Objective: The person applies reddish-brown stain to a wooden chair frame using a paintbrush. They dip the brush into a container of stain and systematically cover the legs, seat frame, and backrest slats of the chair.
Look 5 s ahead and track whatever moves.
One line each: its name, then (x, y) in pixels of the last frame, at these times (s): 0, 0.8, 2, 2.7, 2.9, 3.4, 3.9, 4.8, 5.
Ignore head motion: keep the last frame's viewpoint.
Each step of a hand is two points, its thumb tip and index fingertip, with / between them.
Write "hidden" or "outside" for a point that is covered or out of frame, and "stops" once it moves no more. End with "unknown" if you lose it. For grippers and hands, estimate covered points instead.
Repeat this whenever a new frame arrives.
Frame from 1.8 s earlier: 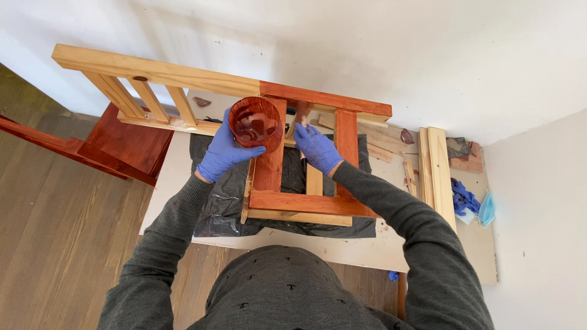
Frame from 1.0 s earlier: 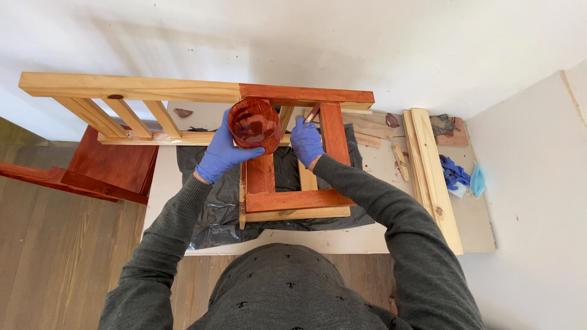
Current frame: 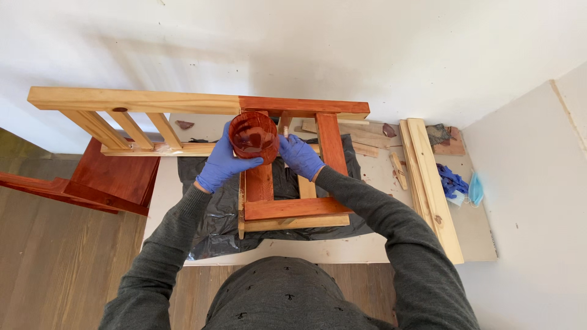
plastic cup of reddish-brown stain: (253, 137) (240, 138) (245, 147) (282, 178) (301, 179) (309, 186) (307, 193) (282, 184) (279, 183)
paintbrush with black-tipped handle: (286, 138) (293, 132) (313, 123) (317, 137) (317, 117) (320, 143) (327, 161) (324, 157) (326, 162)
left hand: (264, 162)/(247, 118) (253, 163)/(231, 120) (260, 177)/(236, 129) (300, 202)/(267, 164) (320, 201)/(284, 164) (329, 210)/(291, 174) (316, 218)/(291, 177) (297, 215)/(266, 168) (293, 213)/(264, 167)
right hand: (285, 149)/(281, 144) (293, 144)/(291, 142) (300, 130)/(307, 131) (307, 135)/(321, 142) (307, 114)/(317, 116) (305, 151)/(314, 150) (312, 170)/(321, 170) (313, 164)/(326, 165) (316, 168)/(327, 167)

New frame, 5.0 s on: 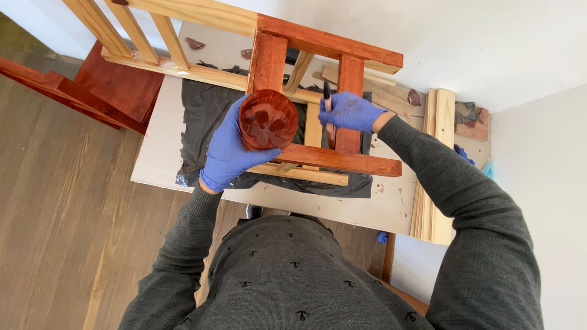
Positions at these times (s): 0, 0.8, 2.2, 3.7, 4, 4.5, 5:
plastic cup of reddish-brown stain: (268, 120) (265, 134) (262, 227) (265, 270) (272, 260) (296, 243) (308, 208)
paintbrush with black-tipped handle: (328, 113) (327, 94) (369, 160) (300, 291) (309, 273) (328, 245) (351, 193)
left hand: (277, 157)/(254, 99) (292, 155)/(243, 119) (290, 236)/(236, 217) (291, 281)/(241, 256) (297, 273)/(251, 247) (319, 258)/(278, 229) (329, 226)/(291, 198)
right hand: (316, 117)/(328, 120) (316, 108)/(324, 111) (373, 159)/(367, 154) (288, 311)/(280, 287) (298, 290)/(292, 271) (318, 261)/(312, 247) (346, 217)/(339, 208)

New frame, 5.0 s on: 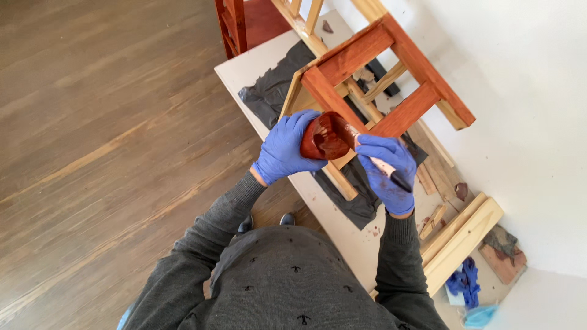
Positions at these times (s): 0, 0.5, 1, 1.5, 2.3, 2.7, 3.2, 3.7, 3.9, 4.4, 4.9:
plastic cup of reddish-brown stain: (326, 137) (338, 124) (356, 99) (351, 85) (340, 79) (340, 83) (343, 84) (344, 84) (347, 83) (336, 77) (320, 84)
paintbrush with black-tipped handle: (366, 151) (385, 135) (416, 110) (431, 98) (392, 84) (374, 99) (388, 80) (389, 78) (380, 84) (375, 90) (384, 82)
left hand: (329, 168)/(322, 116) (345, 155)/(329, 107) (363, 129)/(345, 83) (358, 115)/(342, 65) (346, 107)/(332, 63) (344, 113)/(328, 71) (342, 109)/(335, 67) (345, 111)/(335, 69) (345, 111)/(337, 69) (341, 110)/(329, 64) (332, 115)/(309, 67)
right hand: (347, 170)/(349, 155) (370, 144)/(376, 135) (423, 115)/(426, 112) (435, 97)/(437, 95) (400, 79)/(400, 79) (381, 98)/(379, 95) (396, 74)/(395, 75) (397, 73)/(396, 72) (390, 81)/(388, 79) (385, 90)/(380, 87) (392, 81)/(386, 82)

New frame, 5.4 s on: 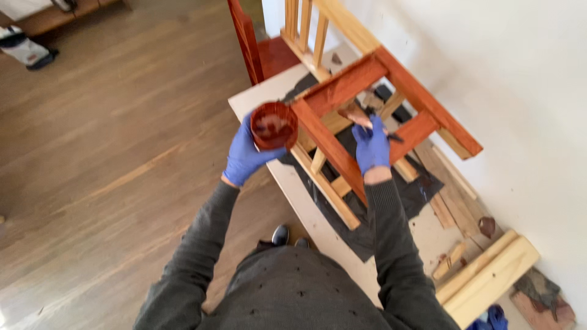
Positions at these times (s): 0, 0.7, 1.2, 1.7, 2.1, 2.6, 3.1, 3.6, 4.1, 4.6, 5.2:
plastic cup of reddish-brown stain: (273, 126) (287, 128) (272, 128) (260, 115) (268, 113) (269, 115) (264, 126) (271, 139) (263, 146) (260, 146) (260, 142)
paintbrush with black-tipped handle: (369, 124) (356, 121) (355, 117) (374, 108) (401, 106) (364, 116) (373, 103) (379, 105) (370, 93) (350, 107) (352, 106)
left hand: (287, 151)/(263, 108) (299, 152)/(275, 109) (288, 151)/(263, 110) (273, 140)/(253, 98) (277, 137)/(261, 93) (277, 141)/(265, 96) (275, 150)/(258, 105) (285, 165)/(261, 120) (280, 171)/(253, 131) (277, 168)/(249, 127) (276, 166)/(250, 124)
right hand: (377, 118)/(371, 118) (367, 103)/(359, 111) (367, 99)/(357, 109) (391, 96)/(380, 103) (416, 102)/(408, 103) (374, 104)/(362, 106) (372, 92)/(374, 95) (374, 94)/(377, 94) (372, 87)/(370, 89) (354, 93)/(347, 101) (358, 89)/(350, 100)

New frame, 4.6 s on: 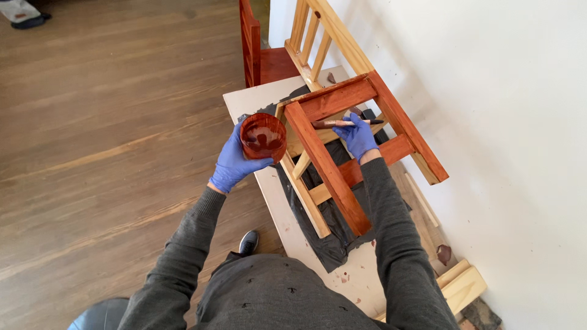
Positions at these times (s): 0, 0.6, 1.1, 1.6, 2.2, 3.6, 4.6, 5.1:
plastic cup of reddish-brown stain: (263, 138) (262, 135) (265, 137) (274, 141) (287, 146) (277, 144) (289, 170) (288, 213)
paintbrush with black-tipped handle: (347, 123) (348, 123) (354, 131) (358, 130) (363, 129) (349, 129) (383, 148) (363, 227)
left hand: (275, 162)/(255, 119) (273, 160)/(256, 117) (275, 161)/(259, 119) (283, 166)/(269, 123) (294, 171)/(283, 128) (286, 168)/(273, 125) (297, 194)/(288, 150) (291, 239)/(286, 191)
right hand: (352, 111)/(345, 116) (356, 108)/(347, 117) (356, 107)/(350, 122) (358, 110)/(354, 122) (368, 110)/(360, 121) (359, 114)/(351, 125) (395, 139)/(390, 143) (379, 225)/(371, 223)

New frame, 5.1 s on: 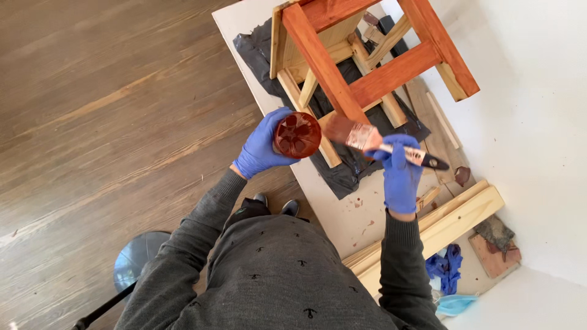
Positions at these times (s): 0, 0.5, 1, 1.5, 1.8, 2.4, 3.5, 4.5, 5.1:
plastic cup of reddish-brown stain: (297, 136) (282, 162) (285, 181) (303, 180) (301, 178) (270, 168) (292, 116) (333, 114) (321, 98)
paintbrush with black-tipped handle: (381, 144) (308, 183) (307, 198) (349, 207) (354, 201) (336, 173) (360, 114) (397, 124) (402, 100)
left hand: (302, 163)/(293, 111) (287, 191)/(280, 138) (289, 209)/(283, 157) (307, 206)/(299, 158) (308, 202)/(295, 155) (283, 193)/(255, 147) (299, 143)/(283, 89) (334, 139)/(332, 87) (326, 126)/(315, 75)
right hand: (399, 140)/(389, 139) (303, 185)/(304, 175) (300, 200)/(302, 194) (346, 212)/(348, 207) (354, 207)/(354, 203) (355, 178)/(347, 166) (391, 117)/(379, 107) (403, 128)/(401, 122) (413, 99)/(410, 95)

